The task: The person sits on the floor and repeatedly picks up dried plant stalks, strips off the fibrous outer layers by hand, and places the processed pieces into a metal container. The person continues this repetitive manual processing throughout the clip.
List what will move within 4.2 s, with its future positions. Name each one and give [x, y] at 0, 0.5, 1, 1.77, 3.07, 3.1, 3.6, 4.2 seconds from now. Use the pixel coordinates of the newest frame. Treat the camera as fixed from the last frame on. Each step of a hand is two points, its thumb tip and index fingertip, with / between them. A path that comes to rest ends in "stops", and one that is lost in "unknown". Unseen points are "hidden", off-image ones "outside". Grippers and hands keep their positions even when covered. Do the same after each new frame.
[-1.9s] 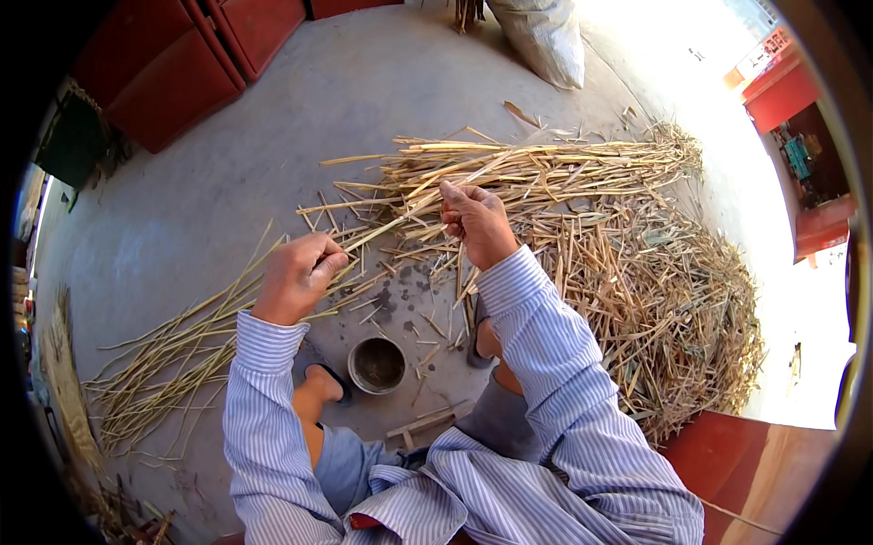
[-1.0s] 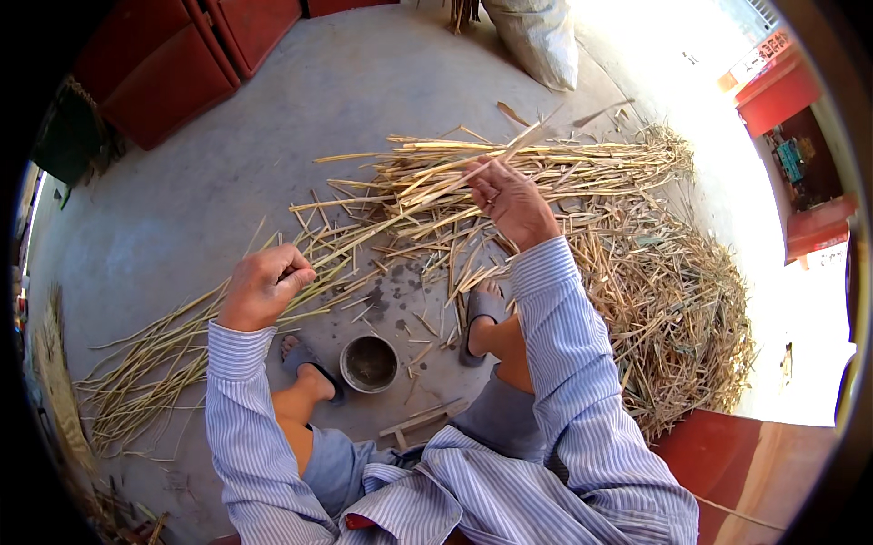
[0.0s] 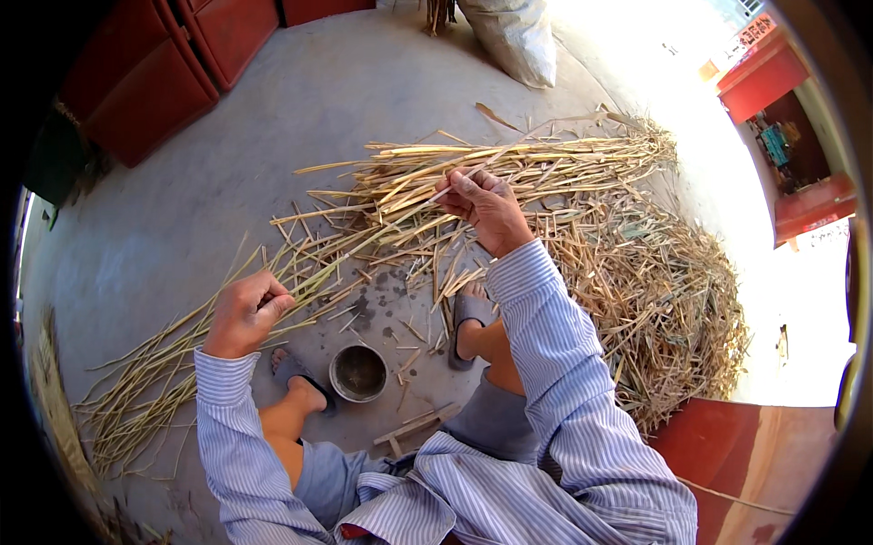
thin dried stalk: [348, 255] [347, 260] [344, 268] [310, 311] hidden hidden hidden hidden
long dried stalk: hidden hidden hidden hidden [483, 221] [476, 222] [432, 213] [403, 203]
left hand: [289, 302]/[281, 297] [289, 307]/[278, 302] [302, 309]/[292, 303] [291, 329]/[278, 328] [269, 338]/[262, 325] [269, 340]/[262, 327] [342, 266]/[331, 246] [323, 241]/[306, 236]
right hand: [460, 172]/[452, 176] [491, 164]/[487, 175] [442, 195]/[446, 189] [572, 215]/[571, 222] [456, 219]/[455, 226] [456, 219]/[453, 227] [388, 215]/[366, 230] [471, 176]/[458, 183]

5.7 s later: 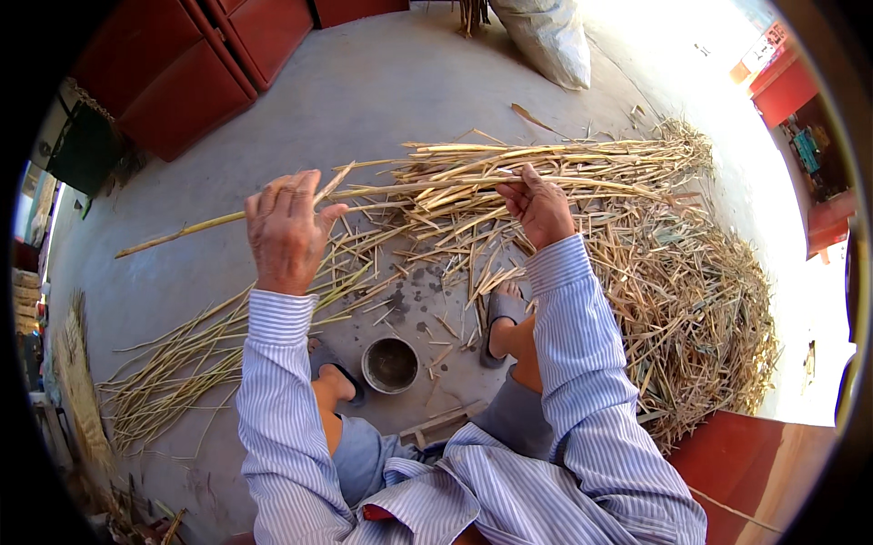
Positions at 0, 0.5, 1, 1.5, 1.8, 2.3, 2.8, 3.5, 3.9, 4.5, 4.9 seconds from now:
long dried stalk: [402, 188] [401, 203] [441, 199] [431, 192] [427, 190] [414, 200] [407, 194] [382, 214] [370, 215] stops
left hand: [341, 202]/[316, 174] [327, 184]/[316, 181] [404, 214]/[389, 211] [371, 211]/[354, 209] [311, 223]/[298, 216] [374, 211]/[360, 211] [365, 212]/[353, 214] [270, 242]/[259, 246] [269, 246]/[254, 250] [341, 226]/[331, 226] [335, 235]/[323, 236]
right hand: [530, 164]/[514, 173] [524, 163]/[510, 179] [501, 176]/[488, 179] [525, 166]/[515, 180] [584, 169]/[574, 174] [564, 161]/[542, 159] [487, 166]/[481, 174] [533, 170]/[512, 174] [466, 176]/[451, 185] [455, 173]/[439, 177] [445, 185]/[440, 183]

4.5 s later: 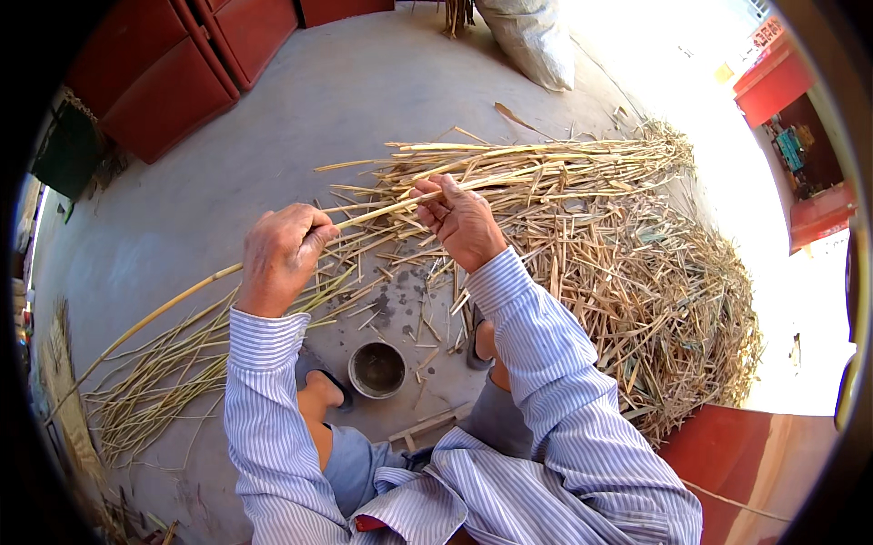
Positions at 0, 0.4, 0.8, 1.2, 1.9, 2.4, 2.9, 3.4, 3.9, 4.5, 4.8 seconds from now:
long dried stalk: [357, 219] [363, 221] [374, 207] [364, 210] [393, 183] [349, 222] [384, 212] [383, 222] [384, 224] [389, 221] [329, 240]
left hand: [333, 228]/[322, 228] [326, 238]/[313, 238] [293, 244]/[280, 243] [326, 228]/[314, 232] [226, 276]/[211, 284] [265, 279]/[257, 281] [380, 225]/[372, 216] [316, 200]/[300, 197] [335, 199]/[336, 207] [362, 240]/[345, 252] [303, 294]/[287, 290]
right hand: [448, 174]/[431, 178] [437, 186]/[431, 184] [489, 167]/[483, 172] [488, 183]/[475, 188] [565, 137]/[559, 131] [489, 151]/[476, 151] [401, 199]/[393, 202] [411, 200]/[404, 203] [418, 194]/[412, 194] [490, 161]/[479, 161] [455, 161]/[449, 166]

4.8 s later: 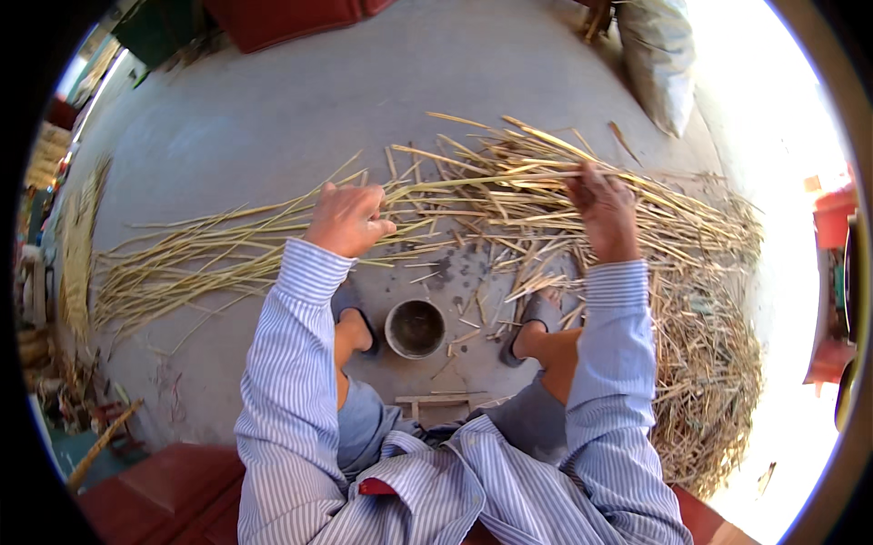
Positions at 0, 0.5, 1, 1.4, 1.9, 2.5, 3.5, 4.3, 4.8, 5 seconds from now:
long dried stalk: [443, 184] [478, 188] [488, 178] [503, 192] [502, 192] [497, 192] [500, 191] [494, 198] [492, 191] [490, 202]
left hand: [391, 227]/[374, 216] [458, 196]/[451, 192] [452, 191]/[442, 188] [487, 205]/[478, 196] [491, 203]/[476, 197] [484, 202]/[469, 196] [485, 200]/[472, 196] [458, 209]/[445, 204] [445, 205]/[431, 198] [435, 214]/[423, 207]
right hand: [593, 165]/[583, 166] [544, 171]/[530, 165] [576, 154]/[564, 167] [604, 162]/[590, 165] [568, 161]/[556, 171] [548, 165]/[540, 171] [569, 173]/[557, 175] [634, 181]/[621, 170] [660, 175]/[648, 180] [687, 203]/[677, 205]

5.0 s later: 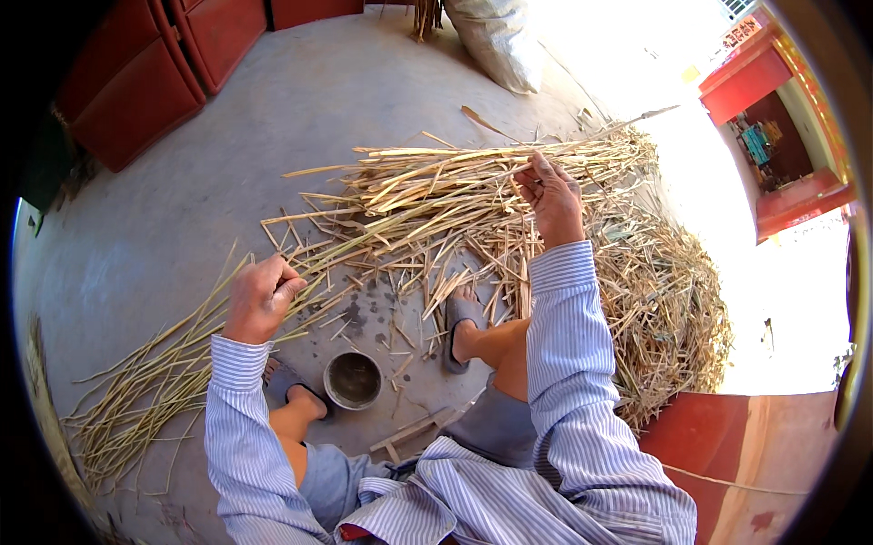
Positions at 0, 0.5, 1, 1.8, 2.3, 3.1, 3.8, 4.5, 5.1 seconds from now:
long dried stalk: [341, 251] [336, 260] [333, 259] [163, 371] [160, 376] hidden hidden hidden hidden
left hand: [303, 283]/[290, 282] [296, 290]/[284, 288] [309, 287]/[298, 284] [221, 328]/[223, 321] [235, 339]/[238, 333] [236, 353]/[226, 344] [280, 359]/[274, 341] [293, 350]/[288, 332] [311, 337]/[306, 320]
right hand: [539, 154]/[531, 161] [604, 191]/[581, 194] [510, 164]/[501, 162] [387, 237]/[390, 240] [375, 303]/[379, 305] [288, 277]/[298, 283] [393, 275]/[401, 262] [483, 282]/[487, 288] [524, 301]/[530, 283]

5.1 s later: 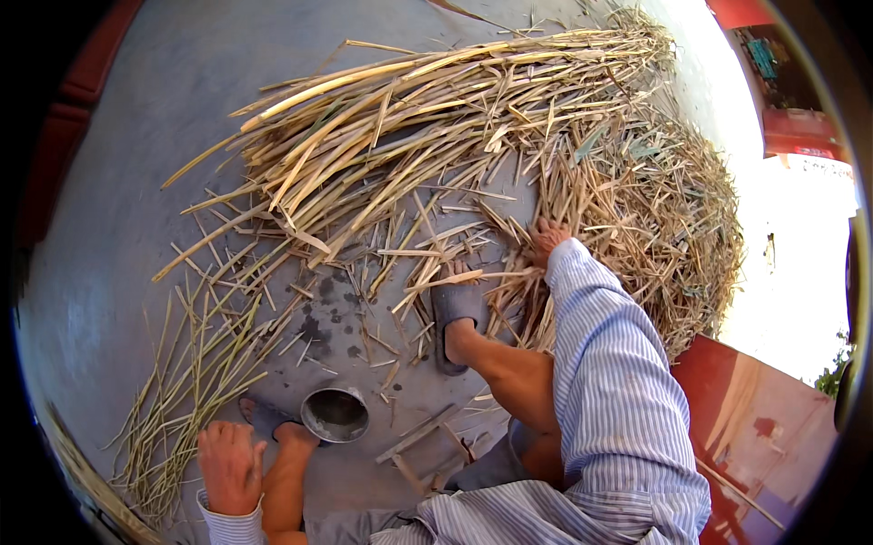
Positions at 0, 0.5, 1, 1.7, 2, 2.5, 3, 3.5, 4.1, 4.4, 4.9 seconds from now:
dried stalk with leafy sheath: hidden hidden [461, 154] [562, 149] [607, 195] outside [350, 434] [635, 408] [783, 387] hidden [731, 261]
left hand: [264, 449]/[248, 432] [286, 448]/[270, 430] [286, 456]/[273, 443] [249, 426]/[225, 411] [295, 448]/[216, 414] outside/[210, 530] [169, 496]/[152, 497] [210, 488]/[182, 498] [240, 517]/[250, 492] [195, 519]/[211, 490] [223, 493]/[218, 477]
right hand: [535, 256]/[540, 229] [508, 201]/[508, 192] [444, 152]/[451, 139] [579, 152]/[575, 140] [681, 188]/[678, 179] [675, 333]/[641, 255] [380, 264]/[347, 251] [356, 498]/[289, 407] outside/[256, 486] [286, 465]/[253, 405] [651, 324]/[540, 155]

